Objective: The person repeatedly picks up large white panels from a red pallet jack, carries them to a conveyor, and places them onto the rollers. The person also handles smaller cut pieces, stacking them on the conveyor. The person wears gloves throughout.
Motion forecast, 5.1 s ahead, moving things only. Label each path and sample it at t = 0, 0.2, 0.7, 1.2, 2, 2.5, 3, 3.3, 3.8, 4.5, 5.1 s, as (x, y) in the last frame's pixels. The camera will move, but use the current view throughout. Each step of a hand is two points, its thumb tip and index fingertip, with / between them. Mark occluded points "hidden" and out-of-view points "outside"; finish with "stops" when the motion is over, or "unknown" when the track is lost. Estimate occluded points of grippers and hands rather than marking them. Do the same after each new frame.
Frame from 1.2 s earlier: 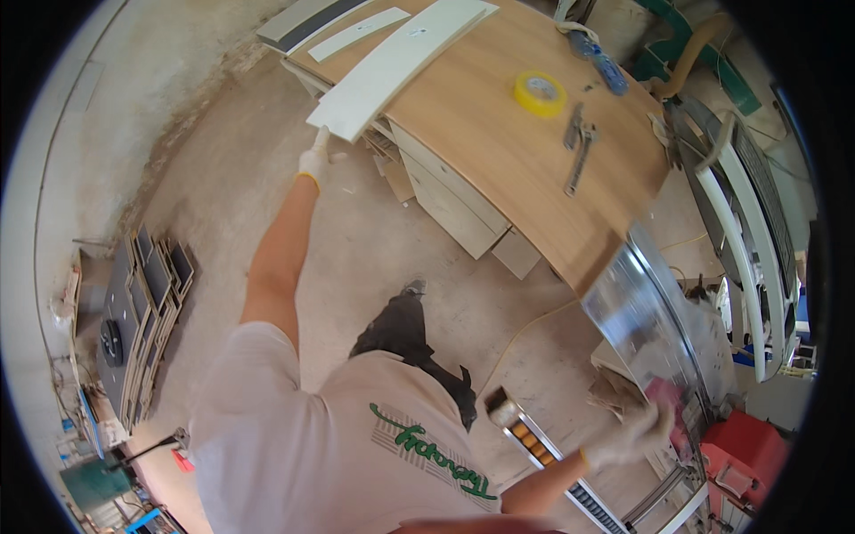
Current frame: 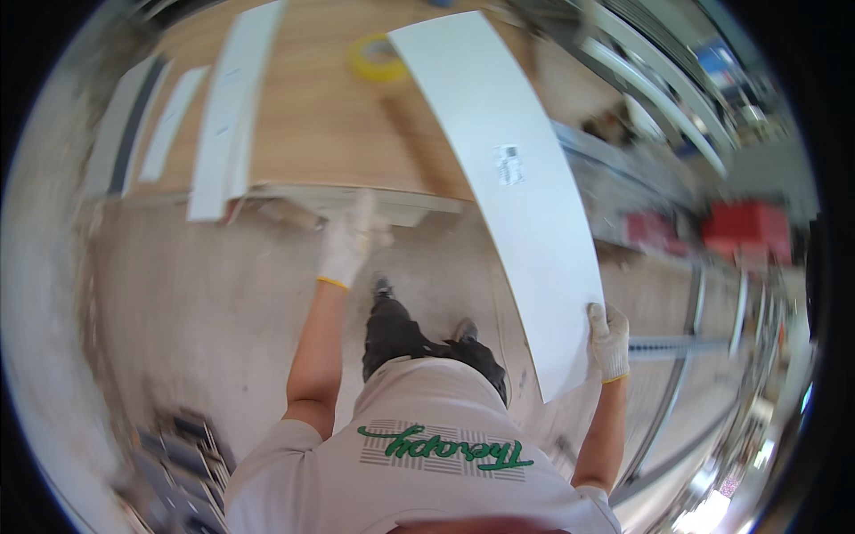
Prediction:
large white panel: (514, 194) (590, 276) (673, 311) (692, 295) (717, 318) (731, 313) stops
large white panel: (236, 91) (236, 91) (236, 91) (236, 91) (236, 91) (236, 91) (236, 91) (236, 91) (288, 129) (499, 237) (638, 332)
short white panel: (216, 150) (216, 150) (216, 150) (216, 150) (216, 150) (216, 150) (216, 150) (224, 150) (306, 200) (253, 150) (304, 134)
left hand: (362, 191)/(381, 226) (567, 228)/(554, 250) (656, 246)/(632, 249) (673, 247)/(650, 252) (706, 257)/(690, 257) (605, 269)/(591, 267) (214, 171)/(198, 193) (213, 172)/(194, 188) (293, 230)/(274, 245) (231, 194)/(242, 193) (352, 153)/(335, 146)
right hand: (591, 302)/(587, 315) (610, 373)/(601, 378) (648, 358)/(638, 361) (664, 350)/(655, 358) (694, 331)/(705, 333) (646, 329)/(665, 320) (383, 231)/(380, 217) (275, 208)/(280, 183) (334, 226)/(353, 227) (528, 332)/(525, 338) (620, 404)/(610, 411)

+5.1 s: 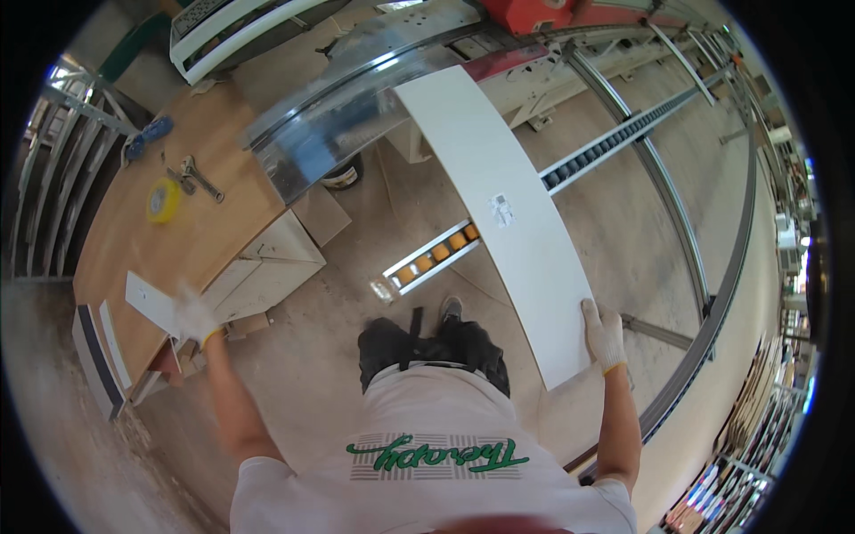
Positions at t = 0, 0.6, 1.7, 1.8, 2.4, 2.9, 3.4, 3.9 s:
large white panel: (508, 220) (528, 136) (618, 103) (619, 103) (617, 46) stops
short white panel: (156, 306) (156, 306) (156, 306) (156, 306) (156, 306) (134, 286) (157, 287) (234, 256)
narrow white panel: (114, 344) (114, 344) (114, 344) (114, 344) (114, 344) (106, 324) (132, 363) (158, 324)
left hand: (185, 285)/(179, 286) (480, 104)/(471, 131) (563, 58)/(551, 77) (567, 55)/(554, 73) (284, 229)/(279, 238) (124, 335)/(120, 346) (127, 361)/(135, 365) (175, 338)/(182, 334)
right hand: (587, 302)/(587, 314) (599, 208)/(597, 225) (647, 138)/(652, 143) (647, 134)/(654, 137) (431, 194)/(428, 162) (175, 308)/(160, 266) (183, 314)/(176, 281) (276, 310)/(290, 242)

